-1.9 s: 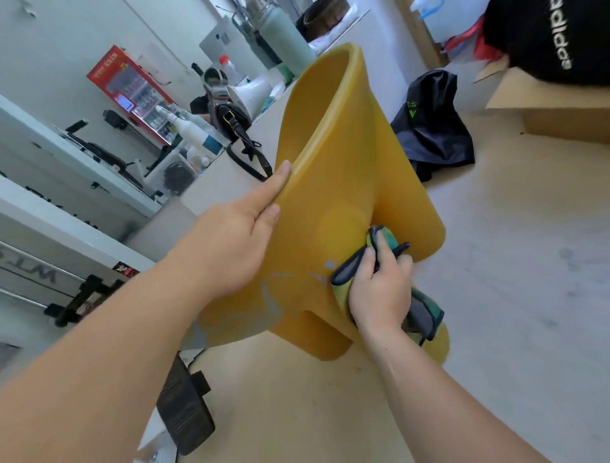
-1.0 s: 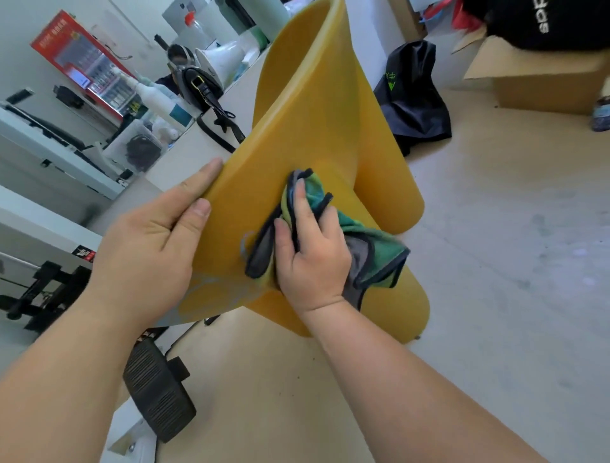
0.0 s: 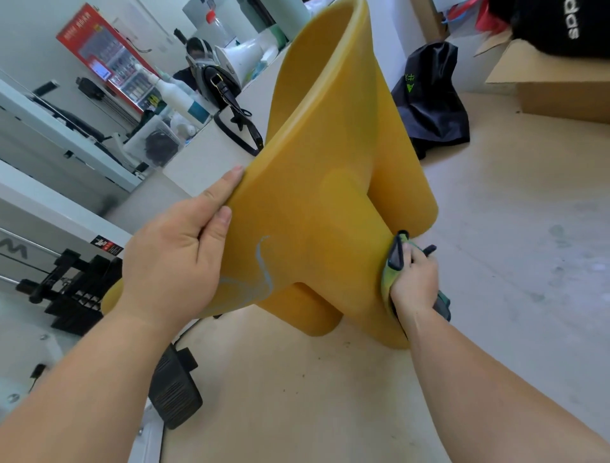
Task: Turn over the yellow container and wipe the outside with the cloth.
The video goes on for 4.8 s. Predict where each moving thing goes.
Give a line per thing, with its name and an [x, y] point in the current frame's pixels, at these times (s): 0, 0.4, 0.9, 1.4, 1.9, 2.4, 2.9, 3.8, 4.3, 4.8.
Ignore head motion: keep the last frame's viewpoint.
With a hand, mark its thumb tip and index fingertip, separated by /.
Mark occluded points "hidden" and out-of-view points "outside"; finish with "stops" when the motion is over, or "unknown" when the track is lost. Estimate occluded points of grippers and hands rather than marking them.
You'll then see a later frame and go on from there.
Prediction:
yellow plastic tub with legs: [305, 186] [317, 158] [362, 160] [356, 165] [345, 156] [314, 196] [327, 221] [372, 174] [387, 174] [390, 192]
green and gray cleaning cloth: [405, 272] [379, 200] [407, 294] [433, 281] [394, 216] [393, 274] [418, 195] [417, 124] [388, 246] [387, 268]
left hand: [222, 208]/[234, 163] [243, 194]/[256, 148] [326, 142]/[311, 87] [316, 147]/[309, 92] [304, 139]/[304, 92] [191, 243]/[194, 240] [318, 158]/[295, 190] [317, 180]/[338, 111] [361, 133]/[392, 67] [346, 137]/[378, 73]
right hand: [410, 243]/[394, 256] [337, 164]/[347, 152] [429, 267]/[413, 272] [408, 256]/[409, 252] [355, 183]/[355, 178] [399, 243]/[404, 250] [418, 171]/[425, 167] [412, 103]/[422, 83] [386, 238]/[405, 207] [411, 228]/[410, 228]

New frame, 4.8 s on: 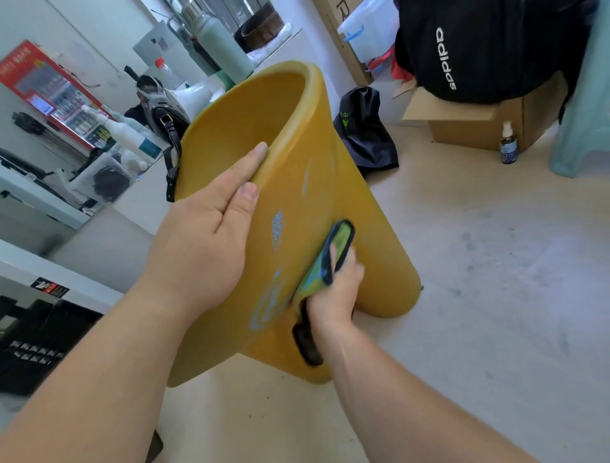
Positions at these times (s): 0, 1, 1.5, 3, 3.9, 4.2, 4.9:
yellow plastic tub with legs: [286, 215] [279, 192] [267, 201] [272, 226] [346, 179] [350, 177] [350, 175]
green and gray cleaning cloth: [319, 277] [314, 267] [319, 270] [337, 258] [364, 264] [404, 208] [378, 197]
left hand: [249, 178]/[266, 136] [247, 183]/[264, 138] [246, 182]/[263, 140] [245, 191]/[260, 148] [341, 112]/[344, 67] [344, 109]/[358, 65] [348, 107]/[366, 64]
right hand: [334, 242]/[336, 242] [263, 254]/[281, 215] [266, 226]/[284, 192] [328, 228]/[336, 205] [357, 221]/[369, 193] [385, 160]/[381, 149] [386, 162]/[379, 154]

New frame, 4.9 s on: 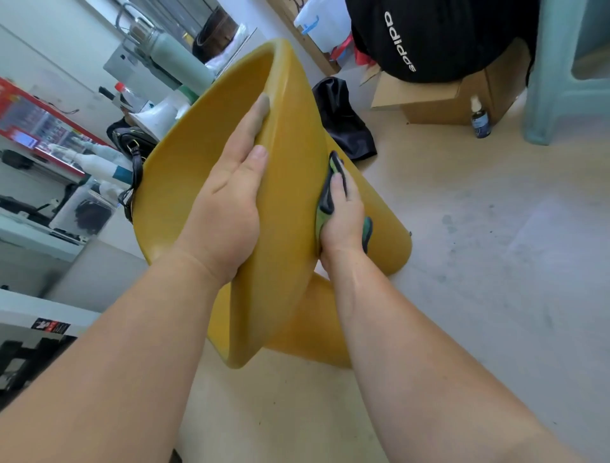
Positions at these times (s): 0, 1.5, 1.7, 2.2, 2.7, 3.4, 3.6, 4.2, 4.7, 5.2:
yellow plastic tub with legs: [276, 205] [267, 218] [194, 235] [247, 235] [251, 237] [210, 271] [239, 264] [223, 264] [228, 258] [157, 218]
green and gray cleaning cloth: [334, 205] [315, 227] [299, 260] [266, 337] [340, 227] [309, 273] [351, 305] [338, 274] [360, 273] [296, 238]
left hand: [258, 140]/[270, 93] [255, 197]/[236, 127] [189, 298]/[175, 225] [227, 169]/[199, 123] [229, 173]/[216, 122] [165, 288]/[152, 222] [218, 228]/[200, 174] [198, 239]/[188, 182] [205, 240]/[190, 181] [173, 237]/[165, 177]
right hand: [333, 172]/[330, 161] [317, 200]/[322, 177] [228, 230]/[231, 190] [224, 311]/[243, 268] [310, 197]/[313, 176] [256, 264]/[256, 231] [336, 275]/[347, 259] [290, 249]/[293, 227] [312, 226]/[305, 221] [253, 230]/[256, 202]

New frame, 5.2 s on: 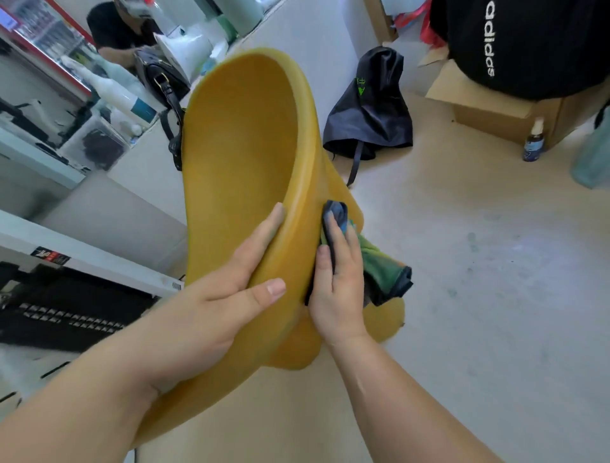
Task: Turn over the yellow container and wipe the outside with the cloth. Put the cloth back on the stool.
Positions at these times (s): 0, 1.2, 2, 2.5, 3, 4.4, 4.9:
yellow plastic tub with legs: [272, 248] [187, 210] [220, 230] [216, 211] [191, 203] [217, 142] [217, 142]
green and gray cleaning cloth: [367, 263] [413, 119] [340, 102] [289, 75] [229, 80] [65, 34] outside
left hand: [289, 274]/[282, 201] [292, 157]/[276, 124] [233, 136]/[231, 94] [213, 117]/[209, 117] [167, 131]/[162, 138] [58, 31]/[84, 60] outside
right hand: [324, 243]/[330, 213] [313, 129]/[331, 82] [301, 137]/[304, 103] [258, 108]/[252, 88] [209, 112]/[200, 103] [57, 27]/[74, 15] outside

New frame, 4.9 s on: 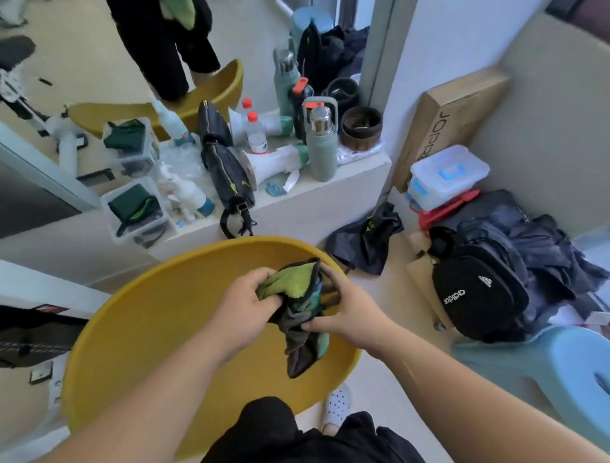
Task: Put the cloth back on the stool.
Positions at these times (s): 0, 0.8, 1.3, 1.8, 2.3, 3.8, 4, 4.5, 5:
green and gray cleaning cloth: [298, 307] [458, 407] outside outside outside outside outside outside outside
left hand: [277, 300]/[289, 292] [504, 365]/[509, 381] outside outside outside outside outside outside outside
right hand: [299, 327]/[312, 265] [497, 429]/[511, 413] outside outside outside outside outside outside outside

